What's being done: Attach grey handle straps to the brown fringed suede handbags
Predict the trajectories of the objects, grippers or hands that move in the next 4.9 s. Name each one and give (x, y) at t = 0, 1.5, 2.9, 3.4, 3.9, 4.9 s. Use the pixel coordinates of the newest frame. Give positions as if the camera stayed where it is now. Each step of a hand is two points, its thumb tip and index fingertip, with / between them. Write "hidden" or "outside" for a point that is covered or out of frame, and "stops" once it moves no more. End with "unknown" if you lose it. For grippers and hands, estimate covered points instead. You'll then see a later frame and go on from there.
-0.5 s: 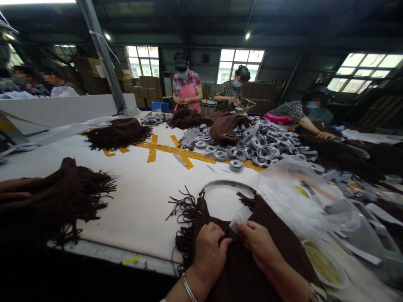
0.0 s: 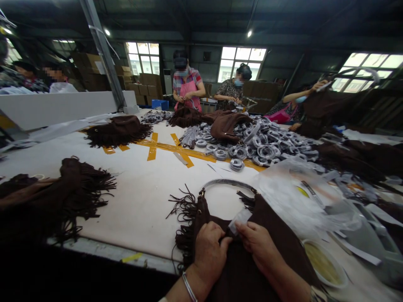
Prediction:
small translucent white wrapping paper: (239, 221) (235, 223) hidden hidden (231, 224) (235, 226)
brown fringed suede handbag: (242, 268) (241, 271) (255, 231) (274, 214) (263, 238) (245, 262)
right hand: (236, 221)/(243, 234) (231, 229)/(229, 233) (226, 234)/(224, 235) (235, 192)/(230, 197) (235, 226)/(233, 230) (230, 234)/(229, 237)

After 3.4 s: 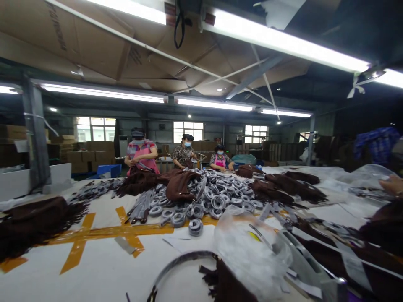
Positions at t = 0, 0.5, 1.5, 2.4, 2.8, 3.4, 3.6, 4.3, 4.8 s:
brown fringed suede handbag: (230, 292) outside outside outside outside outside outside outside outside
right hand: (187, 281)/(184, 291) outside outside outside outside outside outside outside outside

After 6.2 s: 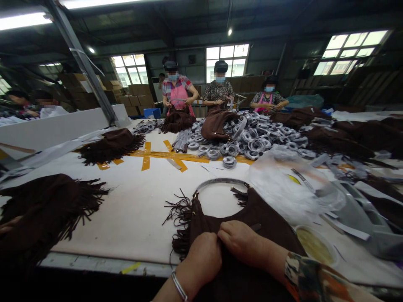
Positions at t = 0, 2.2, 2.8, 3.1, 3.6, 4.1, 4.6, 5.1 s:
brown fringed suede handbag: (239, 262) (253, 246) (235, 254) (234, 256) (238, 255) (241, 255) (237, 258) (237, 253)
left hand: (219, 242)/(221, 253) (223, 239)/(224, 254) (214, 247)/(219, 255) (212, 251)/(218, 256) (216, 242)/(219, 257) (221, 247)/(226, 263) (214, 253)/(221, 251) (216, 245)/(217, 261)
right hand: (225, 240)/(224, 243) (323, 237)/(330, 252) (223, 241)/(226, 246) (224, 244)/(225, 246) (229, 251)/(224, 254) (224, 251)/(225, 254) (228, 238)/(216, 234) (225, 250)/(222, 252)

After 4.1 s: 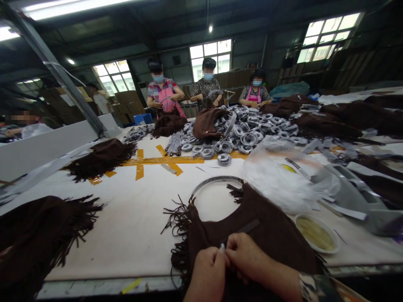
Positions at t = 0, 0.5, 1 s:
left hand: (222, 252)/(228, 268) (215, 259)/(221, 255) (216, 250)/(218, 267)
right hand: (226, 254)/(226, 258) (227, 241)/(214, 239) (225, 255)/(223, 257)

